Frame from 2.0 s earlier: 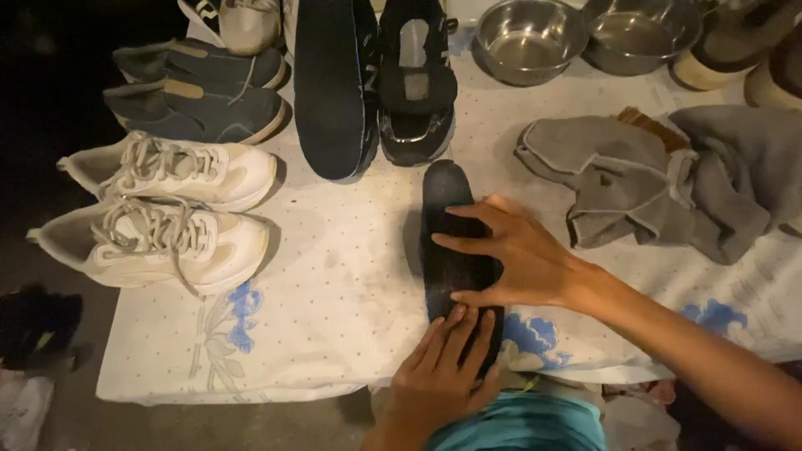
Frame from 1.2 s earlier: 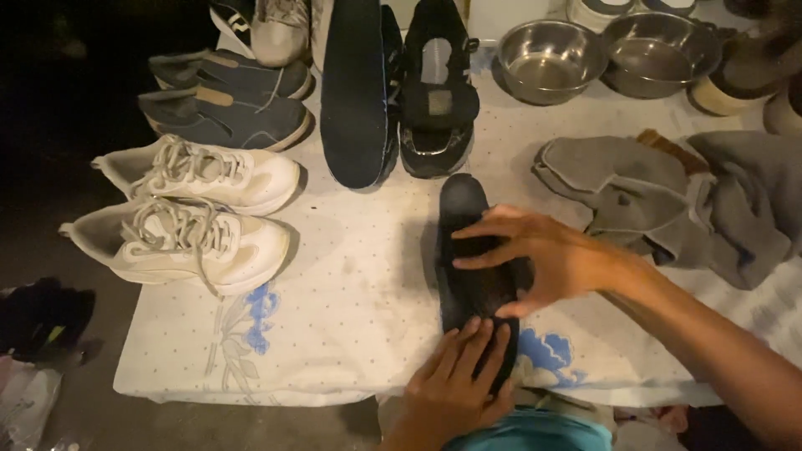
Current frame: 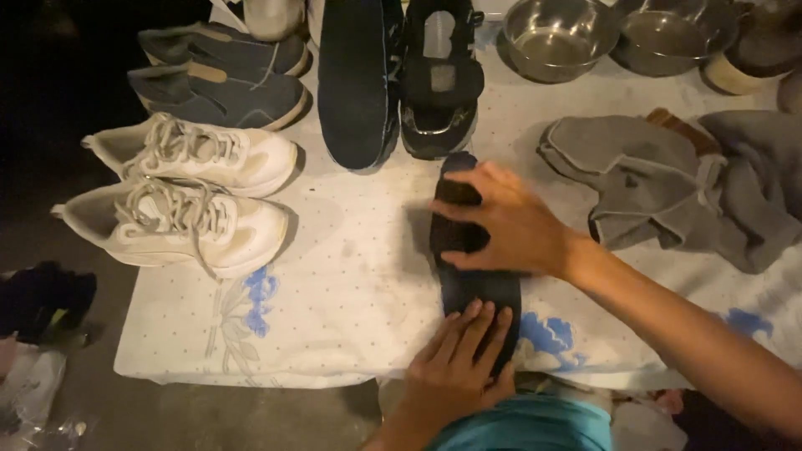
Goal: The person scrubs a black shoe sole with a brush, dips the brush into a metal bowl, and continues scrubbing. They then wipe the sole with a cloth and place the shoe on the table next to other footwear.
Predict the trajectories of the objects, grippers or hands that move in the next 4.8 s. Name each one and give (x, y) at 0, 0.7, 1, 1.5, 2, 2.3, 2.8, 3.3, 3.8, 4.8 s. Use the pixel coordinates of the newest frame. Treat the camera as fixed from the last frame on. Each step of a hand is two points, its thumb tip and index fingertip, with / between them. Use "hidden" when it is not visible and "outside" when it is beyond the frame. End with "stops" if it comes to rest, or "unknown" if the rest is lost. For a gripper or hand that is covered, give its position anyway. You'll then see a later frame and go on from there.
scrub brush with pale bristles: (461, 219) (490, 264) (500, 267) (508, 235) (510, 216) (514, 227) (520, 245) (510, 219) (483, 237) (492, 220)
right hand: (446, 269)/(426, 220) (498, 306)/(460, 259) (506, 306)/(472, 256) (512, 281)/(479, 231) (508, 261)/(477, 207) (512, 271)/(485, 222) (526, 291)/(486, 246) (499, 260)/(482, 209) (479, 277)/(456, 222) (491, 257)/(462, 209)

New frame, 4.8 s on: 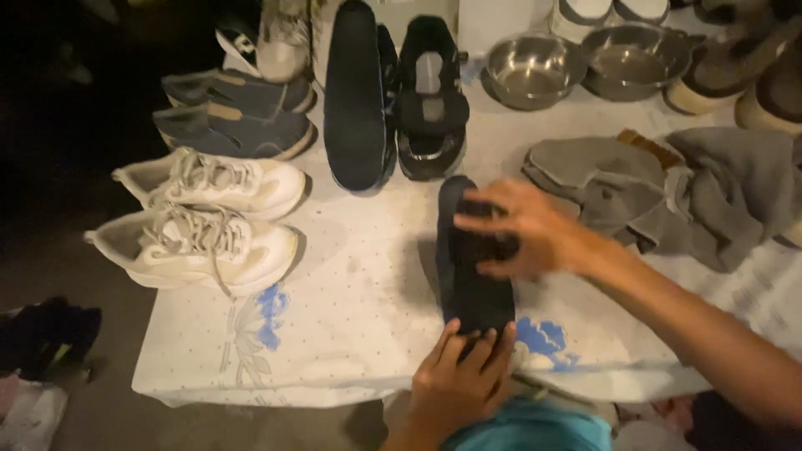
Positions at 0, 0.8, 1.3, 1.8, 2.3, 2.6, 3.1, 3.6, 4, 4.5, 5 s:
scrub brush with pale bristles: (485, 232) (490, 269) (481, 228) (470, 264) (452, 259) (457, 265) (494, 225) (507, 226) (510, 249) (504, 228) (518, 258)
right hand: (486, 267)/(457, 222) (496, 306)/(459, 268) (473, 265)/(454, 218) (469, 307)/(440, 257) (443, 302)/(412, 254) (454, 307)/(425, 260) (486, 263)/(464, 214) (511, 265)/(476, 219) (516, 288)/(482, 246) (502, 268)/(473, 217) (525, 300)/(487, 254)

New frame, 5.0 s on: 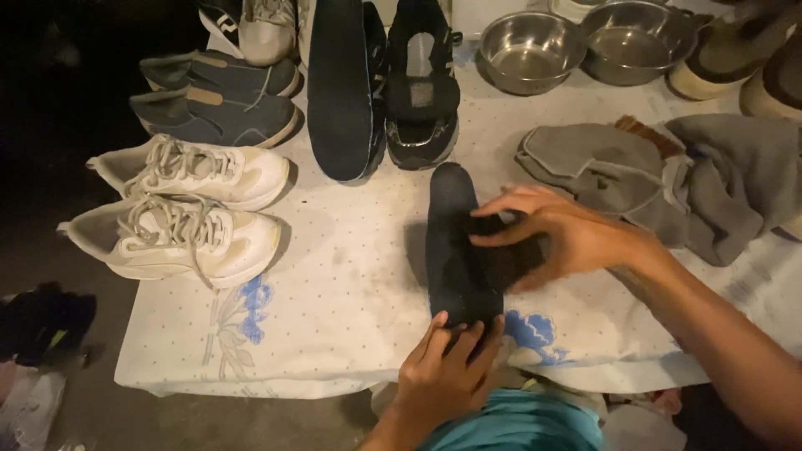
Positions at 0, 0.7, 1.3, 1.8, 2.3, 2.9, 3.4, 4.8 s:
scrub brush with pale bristles: (506, 251) (498, 223) (473, 237) (469, 247) (468, 244) (458, 257) (440, 238) (493, 223)
right hand: (512, 294)/(475, 246) (494, 264)/(470, 216) (460, 279)/(437, 222) (470, 290)/(445, 241) (468, 286)/(443, 238) (457, 297)/(429, 256) (430, 279)/(408, 237) (494, 265)/(459, 220)

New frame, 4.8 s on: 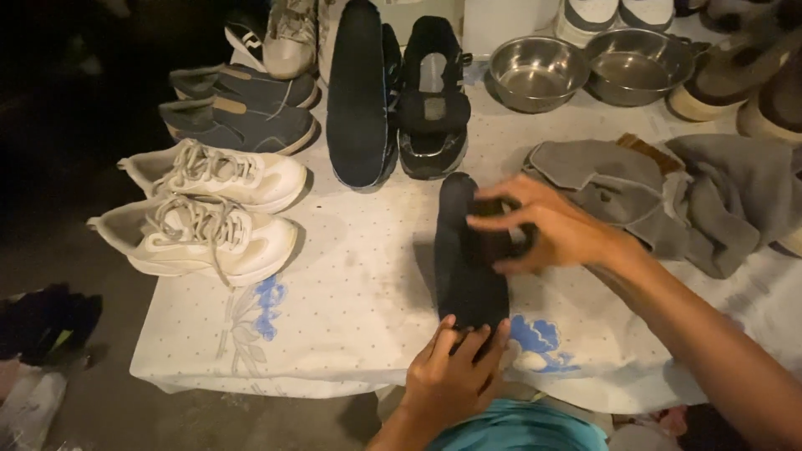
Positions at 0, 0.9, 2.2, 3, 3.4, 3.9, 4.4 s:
scrub brush with pale bristles: (500, 232) (493, 276) (459, 228) (458, 271) (455, 263) (455, 221) (474, 258)
right hand: (500, 272)/(468, 228) (491, 317)/(462, 273) (449, 269)/(428, 220) (456, 310)/(421, 268) (456, 302)/(424, 260) (444, 257)/(421, 210) (479, 297)/(444, 257)

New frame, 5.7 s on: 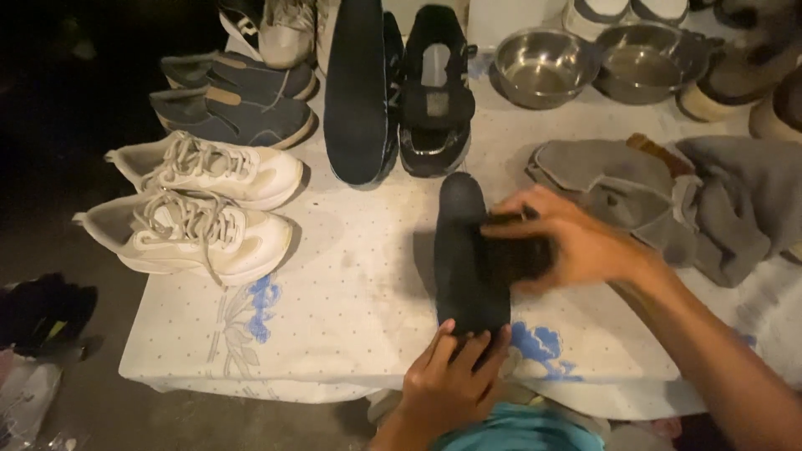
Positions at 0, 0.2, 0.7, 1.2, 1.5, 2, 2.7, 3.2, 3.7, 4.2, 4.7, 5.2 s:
black shoe insole: (470, 278) (470, 276) (470, 272) (474, 270) (442, 267) (461, 280) (452, 281) (453, 280) (452, 281) (451, 285) (458, 280) (458, 283)
scrub brush with pale bristles: (515, 249) (520, 245) (508, 160) stops
grey cleaning cloth: (615, 193) (615, 193) (615, 193) (600, 198) (604, 199) (593, 256) (582, 256) (594, 272) (578, 263) (557, 258) (562, 260) (570, 254)
left hand: (497, 367)/(508, 333) (497, 365)/(508, 333) (498, 371)/(507, 338) (491, 379)/(504, 343) (418, 360)/(438, 330) (435, 326)/(432, 288) (432, 331)/(447, 193) (424, 326)/(456, 198) (431, 335)/(440, 189) (425, 339)/(444, 190) (438, 321)/(444, 197) (433, 324)/(448, 215)
right hand: (521, 291)/(487, 232) (513, 287)/(489, 228) (497, 182)/(530, 134) (542, 193)/(556, 138) (620, 184)/(613, 149) (522, 224)/(454, 220) (477, 245)/(456, 230) (508, 324)/(483, 315) (463, 231)/(449, 212) (451, 283)/(421, 274) (479, 331)/(460, 333) (479, 236)/(453, 221)

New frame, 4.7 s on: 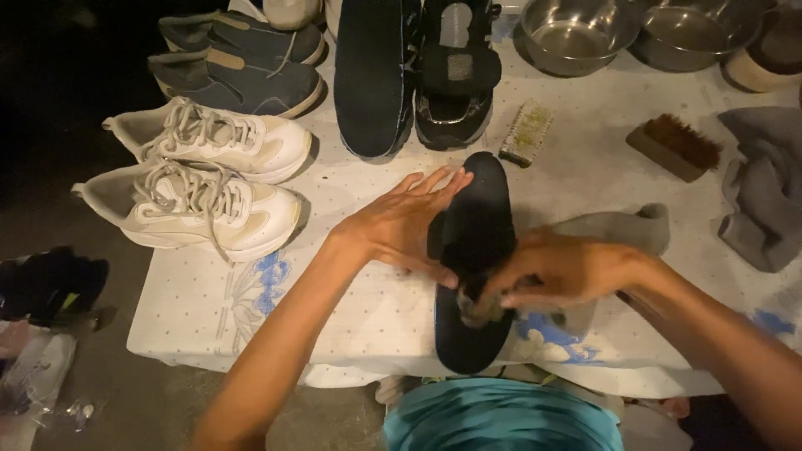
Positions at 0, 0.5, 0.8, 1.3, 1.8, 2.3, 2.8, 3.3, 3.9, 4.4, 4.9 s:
black shoe insole: (476, 261) (476, 263) (474, 267) (475, 262) (486, 258) (452, 241) (478, 251) (476, 253) stops
scrub brush with pale bristles: (526, 133) (526, 133) (526, 133) (526, 133) (526, 133) (528, 133) (587, 91) outside (696, 19) (689, 17) outside
grey cleaning cloth: (595, 241) (603, 234) (607, 240) (633, 288) (656, 240) (656, 229) stops
left hand: (455, 303)/(462, 172) (448, 306)/(466, 191) (446, 306)/(465, 170) (444, 295)/(469, 165) (517, 326)/(486, 222) (409, 315)/(415, 193) (448, 307)/(442, 204) (448, 313)/(447, 218) (453, 311)/(458, 230) (456, 317)/(456, 229) (458, 320)/(451, 220)
right hand: (500, 315)/(478, 316) (500, 214)/(473, 198) (503, 280)/(480, 269) (599, 296)/(594, 303) (586, 204)/(606, 160) (500, 171)/(553, 83) (562, 119)/(626, 7) outside (644, 17)/(714, 11) (640, 23)/(713, 3) outside

